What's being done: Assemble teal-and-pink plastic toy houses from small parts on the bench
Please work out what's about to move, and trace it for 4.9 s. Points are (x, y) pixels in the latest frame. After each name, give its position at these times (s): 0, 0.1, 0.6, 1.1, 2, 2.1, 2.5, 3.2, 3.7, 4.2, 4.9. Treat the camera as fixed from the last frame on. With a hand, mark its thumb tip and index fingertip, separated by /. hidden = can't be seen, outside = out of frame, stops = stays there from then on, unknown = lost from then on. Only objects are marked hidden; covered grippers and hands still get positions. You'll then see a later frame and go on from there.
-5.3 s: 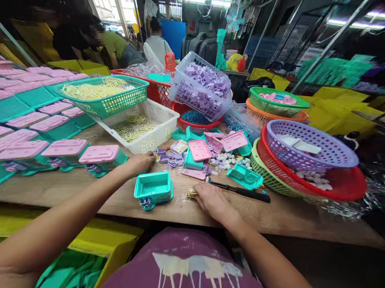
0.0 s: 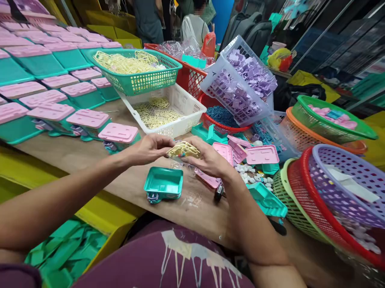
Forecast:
teal toy house body: (164, 184) (164, 184) (159, 185) (188, 184) (194, 184) (195, 183) (194, 191) (189, 187) (187, 185) (189, 193) (183, 203)
pink rectangular base plate: (208, 178) (208, 178) (208, 178) (208, 178) (227, 155) (226, 158) (199, 181) (202, 186) (201, 190) (193, 187) (185, 195)
bunch of yellow plastic fence pieces: (182, 150) (175, 159) (186, 169) (197, 180) (197, 180) (197, 180) (197, 180) (197, 180) (197, 180) hidden hidden
left hand: (176, 151)/(175, 154) (165, 151)/(167, 156) (161, 174)/(164, 167) (183, 172)/(185, 167) (181, 165)/(190, 162) (177, 164)/(187, 157) (191, 171)/(190, 164) (189, 171)/(192, 169) (174, 166)/(190, 168) (187, 175)/(191, 169) (184, 197)/(187, 174)
right hand: (183, 161)/(183, 153) (175, 169)/(173, 159) (167, 180)/(163, 177) (209, 175)/(207, 159) (234, 164)/(232, 162) (241, 166)/(238, 165) (215, 183)/(215, 172) (199, 225)/(206, 178) (193, 207)/(197, 175) (183, 195)/(195, 167) (183, 201)/(187, 174)

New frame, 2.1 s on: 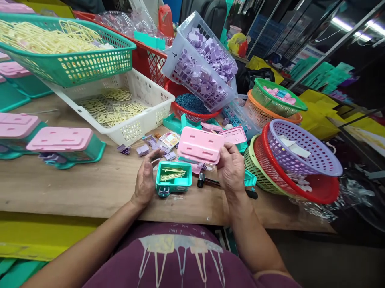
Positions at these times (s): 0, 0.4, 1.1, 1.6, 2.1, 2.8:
teal toy house body: (174, 177) (176, 185) (169, 182) (167, 181) (170, 188) (165, 200)
pink rectangular base plate: (200, 146) (178, 174) (183, 178) (182, 182) (174, 181) (167, 191)
left hand: (149, 162)/(161, 152) (168, 166)/(166, 159) (165, 166)/(169, 164) (147, 166)/(166, 164) (164, 171)/(168, 164) (164, 194)/(163, 171)
right hand: (215, 150)/(212, 150) (194, 172)/(192, 161) (184, 216)/(185, 170) (176, 201)/(175, 169) (163, 193)/(171, 161) (164, 199)/(162, 170)

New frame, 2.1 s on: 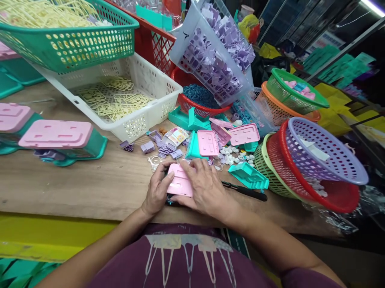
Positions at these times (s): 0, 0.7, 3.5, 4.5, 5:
teal toy house body: (178, 189) (175, 200) hidden (98, 164) hidden
pink rectangular base plate: (182, 181) (175, 192) hidden (94, 162) hidden
left hand: (173, 171)/(176, 163) (173, 198)/(172, 171) unknown
right hand: (172, 195)/(180, 161) (174, 204)/(173, 172) unknown

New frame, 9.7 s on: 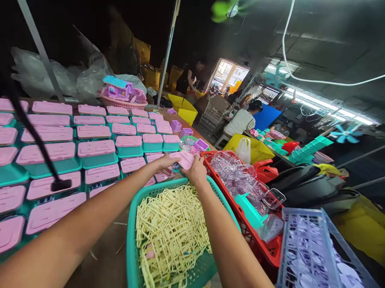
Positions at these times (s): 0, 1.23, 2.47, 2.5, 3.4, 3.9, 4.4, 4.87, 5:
assembled teal-and-pink toy house: (31, 278) (31, 278) (31, 278) (31, 278) (23, 276) (20, 276) outside outside outside
assembled teal-and-pink toy house: (182, 161) hidden (181, 171) stops
left hand: (185, 160)/(179, 158) (193, 173)/(193, 169) (136, 181)/(141, 177) (120, 187)/(127, 182) outside outside outside/(31, 264) outside/(21, 268) outside/(37, 269)
right hand: (181, 169)/(192, 157) (188, 166)/(187, 167) (186, 168)/(187, 170) (186, 168)/(187, 171) unknown

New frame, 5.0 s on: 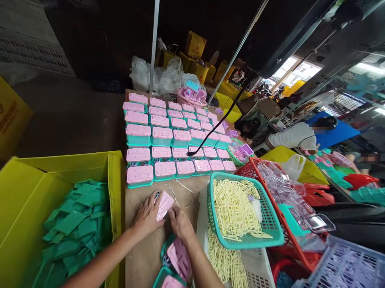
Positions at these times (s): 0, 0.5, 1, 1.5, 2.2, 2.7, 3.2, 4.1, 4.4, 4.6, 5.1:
assembled teal-and-pink toy house: (163, 206) (144, 157) (142, 151) (142, 149) (168, 207) (161, 172) (141, 149) stops
assembled teal-and-pink toy house: (177, 257) (177, 257) (177, 257) (177, 257) (177, 257) (177, 257) (177, 257) (177, 257) (177, 257) (177, 257) (172, 201)
left hand: (161, 215)/(164, 192) (140, 164)/(151, 148) (141, 155)/(145, 145) (144, 152)/(142, 139) (157, 206)/(179, 189) (158, 184)/(153, 162) (143, 158)/(133, 140) (139, 157)/(128, 151) (141, 156)/(128, 147) (146, 173)/(136, 155) (171, 214)/(175, 185)
right hand: (170, 208)/(168, 215) (172, 202)/(170, 202) (166, 211)/(163, 211) (165, 217)/(162, 217) (187, 194)/(161, 201) (162, 187)/(158, 179) (135, 205)/(135, 199) unknown

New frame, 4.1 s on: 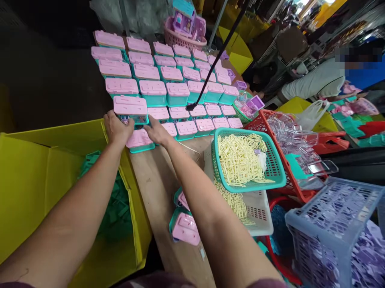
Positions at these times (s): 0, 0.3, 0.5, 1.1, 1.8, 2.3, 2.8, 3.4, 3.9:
teal toy house body: (183, 228) (183, 228) (183, 228) (183, 228) (183, 228) (183, 228) (183, 228) (183, 228) (179, 212)
pink rectangular base plate: (186, 229) (186, 229) (186, 229) (186, 229) (186, 229) (186, 229) (186, 229) (186, 229) (180, 212)
assembled teal-and-pink toy house: (183, 200) (183, 200) (183, 200) (169, 156) (153, 98) (160, 105) (158, 104) (161, 107) (161, 107)
left hand: (130, 119)/(116, 113) (133, 119)/(114, 109) (142, 135)/(124, 115) (176, 171)/(175, 144) (139, 113)/(138, 101) (151, 117)/(138, 100) (141, 114)/(139, 99) (147, 119)/(136, 97) (164, 226)/(178, 190)

